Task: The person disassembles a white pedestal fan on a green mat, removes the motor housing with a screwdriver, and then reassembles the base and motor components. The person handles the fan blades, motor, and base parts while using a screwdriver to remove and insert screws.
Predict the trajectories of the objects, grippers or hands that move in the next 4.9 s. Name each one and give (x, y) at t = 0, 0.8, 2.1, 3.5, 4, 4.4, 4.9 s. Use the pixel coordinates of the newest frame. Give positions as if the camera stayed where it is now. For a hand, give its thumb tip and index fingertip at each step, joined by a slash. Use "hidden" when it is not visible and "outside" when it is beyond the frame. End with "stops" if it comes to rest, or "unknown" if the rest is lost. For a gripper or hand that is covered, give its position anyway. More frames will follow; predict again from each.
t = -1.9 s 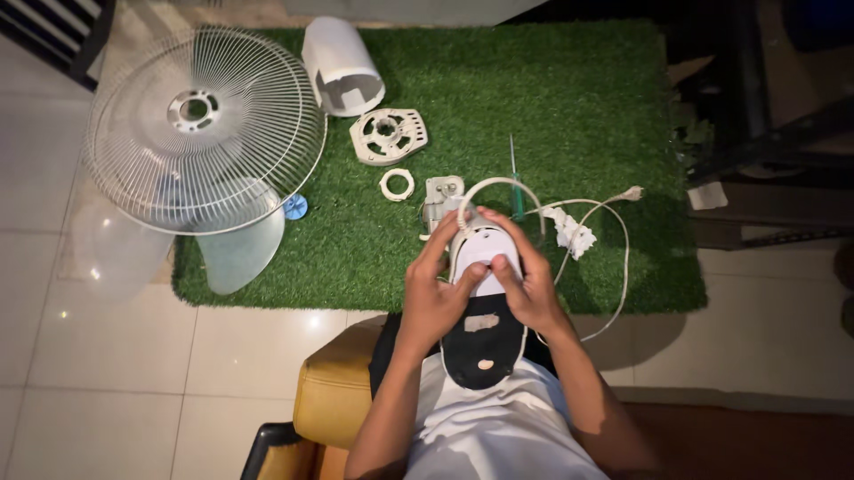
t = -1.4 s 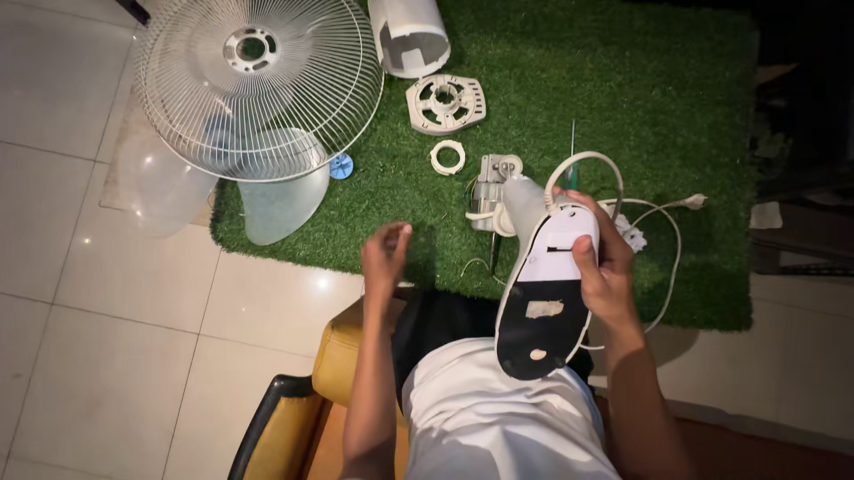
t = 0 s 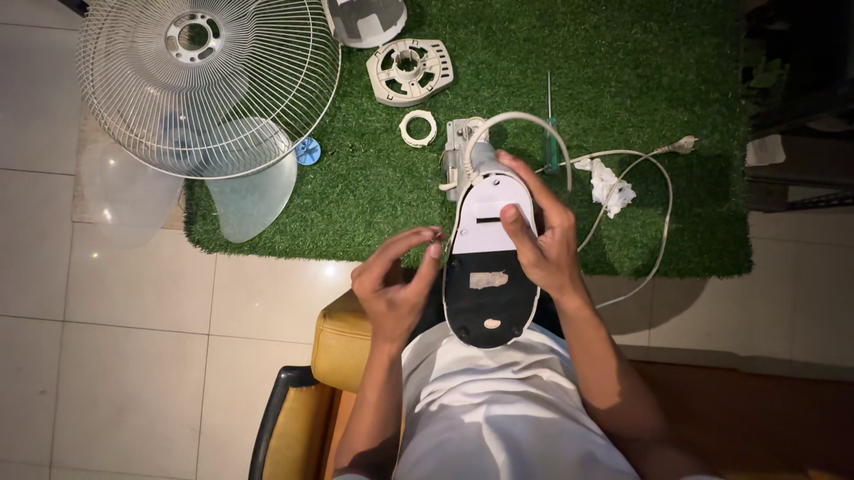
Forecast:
white plastic cover plate: (491, 217) (502, 232) (507, 228) (500, 238) (501, 237) (497, 237) (536, 225)
small screw: (439, 236) hidden hidden hidden (522, 91) (519, 97) (515, 80)
white fan cable: (518, 116) (518, 116) (546, 142) (538, 157) (535, 152) (526, 153) (532, 131)
left hand: (434, 248)/(428, 234) (446, 158)/(449, 149) (537, 84)/(544, 94) (518, 83)/(532, 100) (511, 81)/(524, 106) (509, 84)/(520, 112) (504, 73)/(517, 99)
right hand: (502, 207)/(508, 159) (507, 226)/(526, 183) (514, 214)/(520, 180) (496, 237)/(529, 205) (496, 238)/(526, 206) (494, 242)/(523, 208) (541, 228)/(580, 201)

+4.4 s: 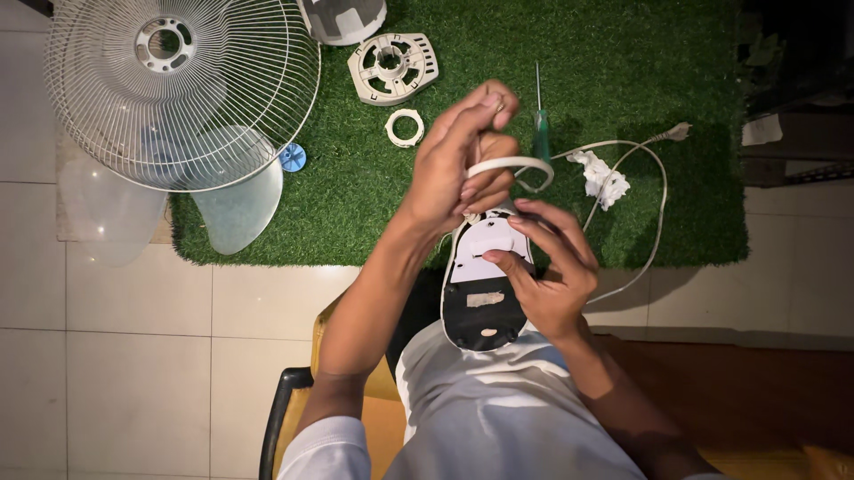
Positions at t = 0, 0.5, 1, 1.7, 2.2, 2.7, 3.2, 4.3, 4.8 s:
white plastic cover plate: (487, 249) (527, 235) (540, 250) (529, 259) (520, 266) (524, 256) stops
small screw: (502, 107) (495, 90) hidden hidden hidden hidden hidden hidden hidden
white fan cable: (514, 161) (518, 139) (521, 103) (487, 102) (499, 120) (518, 154) (521, 156) (530, 140) (522, 147)
left hand: (491, 94)/(503, 122) (483, 83)/(499, 110) (474, 112)/(480, 132) (473, 155)/(485, 143) (485, 160)/(475, 159) (499, 164)/(485, 162) (506, 170)/(490, 169) (517, 128)/(503, 126) (509, 119)/(494, 116)
right hand: (485, 254)/(513, 219) (533, 238)/(572, 209) (508, 253)/(534, 232) (506, 213)/(513, 197) (498, 218)/(504, 213) (494, 222)/(503, 210) (500, 221)/(511, 219) (499, 205)/(511, 207) (500, 206)/(514, 208)

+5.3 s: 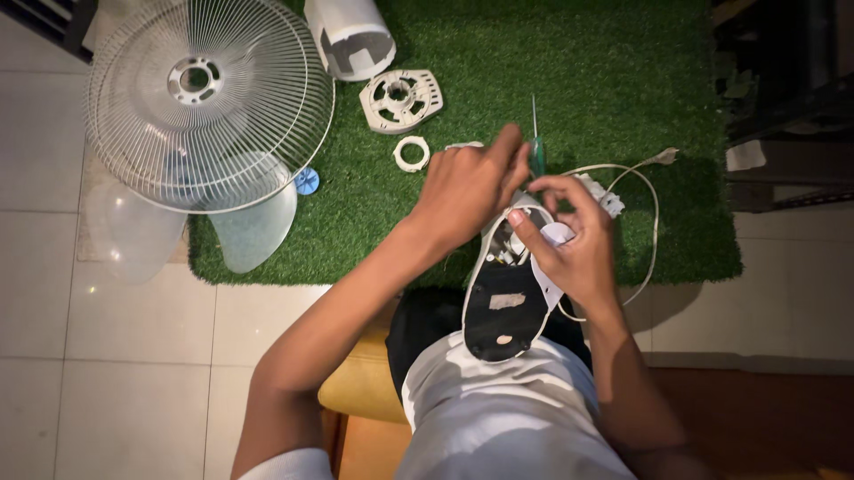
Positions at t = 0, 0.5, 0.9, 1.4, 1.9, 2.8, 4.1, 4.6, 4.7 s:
white fan stand with black base plate and motor: (506, 279) (509, 284) (508, 290) (506, 288) (501, 289) (497, 283) (490, 275) stops
white plastic cover plate: (548, 259) (547, 257) (548, 271) (549, 268) (546, 264) (539, 264) (528, 265) stops
white fan cable: (534, 175) (547, 175) (556, 175) (557, 172) (557, 171) (557, 168) (525, 166) stops
left hand: (527, 154)/(513, 145) (534, 154)/(514, 156) (543, 147)/(527, 154) (543, 148)/(530, 160) (543, 143)/(527, 155) (541, 125)/(526, 141) (496, 145)/(495, 165) stops
right hand: (514, 218)/(529, 191) (511, 226)/(512, 199) (513, 236)/(513, 210) (513, 244)/(518, 211) (508, 242)/(505, 207) (504, 239)/(503, 205) (487, 237)/(492, 205) (484, 241)/(486, 215) (483, 243)/(486, 218)

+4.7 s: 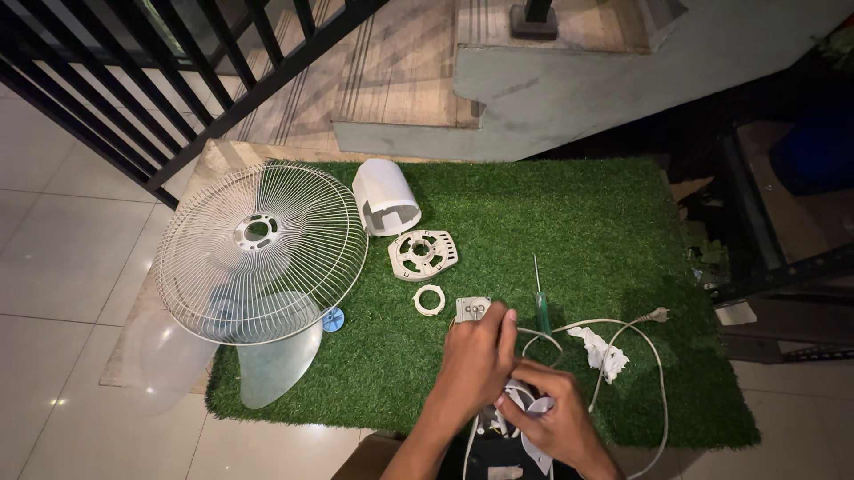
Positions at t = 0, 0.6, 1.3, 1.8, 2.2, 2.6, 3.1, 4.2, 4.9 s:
white fan stand with black base plate and motor: (507, 440) (512, 426) (518, 429) (523, 429) (520, 432) (521, 428) (518, 428) (516, 440) (510, 428)
white plastic cover plate: (539, 429) (550, 411) (559, 417) (562, 420) (559, 419) (589, 377) (574, 381) (524, 397) (515, 391)
white fan cable: (536, 333) (532, 319) (541, 323) (552, 325) (545, 323) (541, 324) (541, 326) (509, 325) (509, 325)
left hand: (511, 316)/(507, 327) (502, 308)/(508, 324) (520, 303)/(520, 320) (532, 312)/(525, 330) (521, 309)/(523, 329) (512, 302)/(515, 321) (507, 303)/(513, 321) (486, 332)/(495, 339) (487, 361)/(486, 357)
right hand: (499, 400)/(501, 375) (517, 375)/(515, 343) (524, 381)/(523, 350) (530, 387)/(527, 360) (524, 381)/(521, 350) (618, 351)/(593, 360) (598, 365)/(595, 347) (537, 380)/(551, 364) (520, 368)/(519, 347)

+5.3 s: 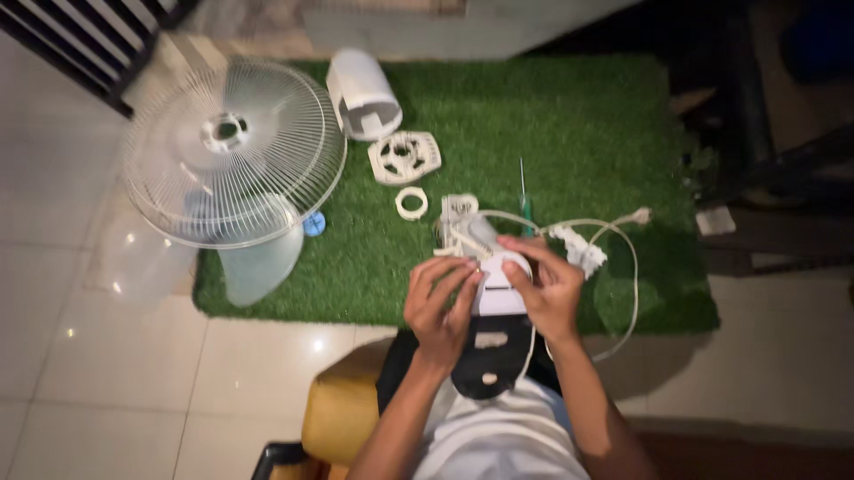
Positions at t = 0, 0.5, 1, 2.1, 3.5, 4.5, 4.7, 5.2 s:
left hand: (478, 275)/(469, 266) (479, 283)/(471, 276) (476, 285)/(469, 277) (489, 283)/(486, 269) (478, 253)/(481, 245) (487, 254)/(486, 247) stops
right hand: (506, 266)/(508, 245) (514, 279)/(508, 250) (508, 282)/(502, 260) (517, 285)/(525, 261) (499, 296)/(519, 264) (509, 284)/(522, 264) (510, 281)/(522, 256) (508, 274)/(503, 251)

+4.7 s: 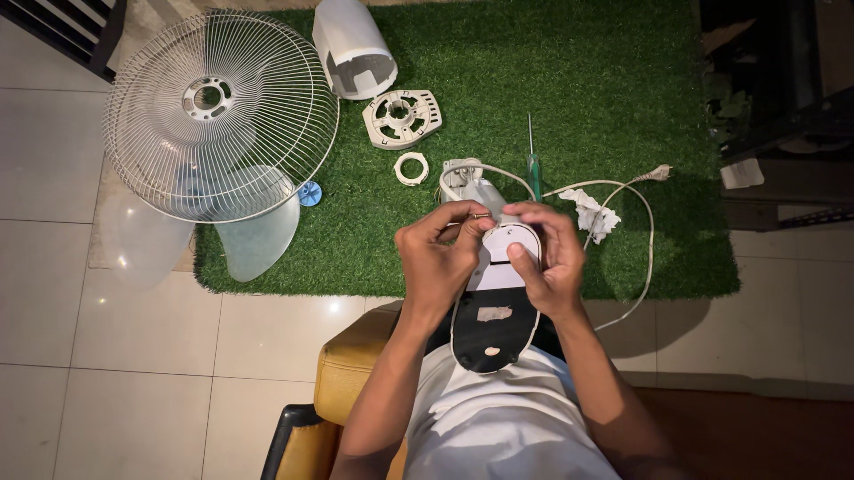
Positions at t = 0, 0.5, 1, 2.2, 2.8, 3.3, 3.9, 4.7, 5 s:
white plastic cover plate: (504, 257) (502, 253) (507, 254) (486, 252) stops
small screw: (482, 215) (482, 212) (498, 220) (470, 228) (494, 228) hidden hidden hidden hidden
left hand: (485, 217)/(484, 208) (483, 218)/(480, 207) (495, 226)/(492, 214) (458, 239)/(456, 223) (482, 236)/(489, 224) (486, 239)/(494, 227) (488, 252)/(505, 229) (491, 240)/(497, 222) (488, 247)/(501, 224)
right hand: (511, 245)/(525, 217) (509, 239)/(503, 211) (510, 239)/(505, 211) (500, 226)/(487, 208) (500, 229)/(487, 207) (502, 229)/(489, 206) stops

